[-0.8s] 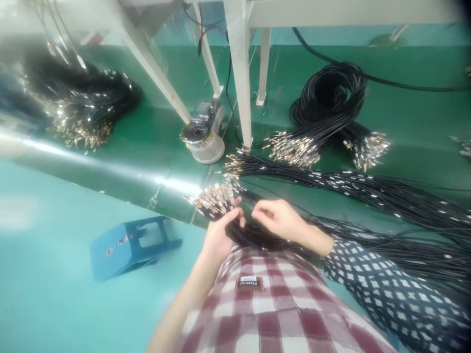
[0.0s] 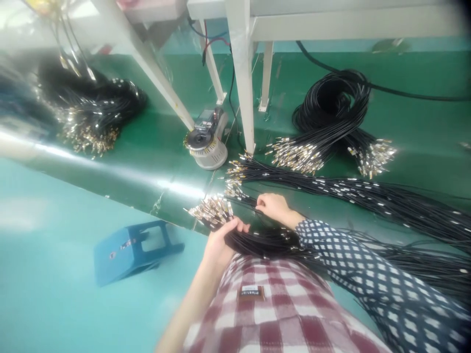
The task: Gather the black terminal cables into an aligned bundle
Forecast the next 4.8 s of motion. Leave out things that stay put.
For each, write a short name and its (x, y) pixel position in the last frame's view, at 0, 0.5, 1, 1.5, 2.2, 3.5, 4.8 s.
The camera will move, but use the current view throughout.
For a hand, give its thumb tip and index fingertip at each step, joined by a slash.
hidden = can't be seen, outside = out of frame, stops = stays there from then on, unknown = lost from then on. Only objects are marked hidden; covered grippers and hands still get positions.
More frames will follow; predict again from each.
single black terminal cable: (259, 206) (278, 237) hidden hidden hidden hidden hidden
single black terminal cable: hidden hidden (266, 218) (269, 210) (246, 227) hidden hidden
single black terminal cable: hidden hidden hidden hidden hidden (255, 208) (292, 239)
left hand: (236, 220)/(237, 226) (237, 219)/(237, 211) (236, 227)/(240, 226) (240, 227)/(236, 226) (239, 225)/(238, 222) (235, 228)/(236, 228) (238, 228)/(239, 221)
right hand: (257, 207)/(258, 208) (278, 247)/(282, 246) (263, 226)/(267, 229) (268, 210)/(271, 212) (248, 226)/(254, 228) (253, 211)/(255, 212) (288, 242)/(288, 242)

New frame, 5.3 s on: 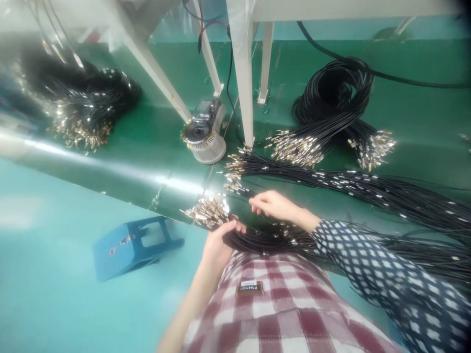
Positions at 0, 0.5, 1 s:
single black terminal cable: hidden (250, 196) (280, 215)
right hand: (247, 208)/(253, 219) (249, 199)/(250, 201) (280, 223)/(279, 229)

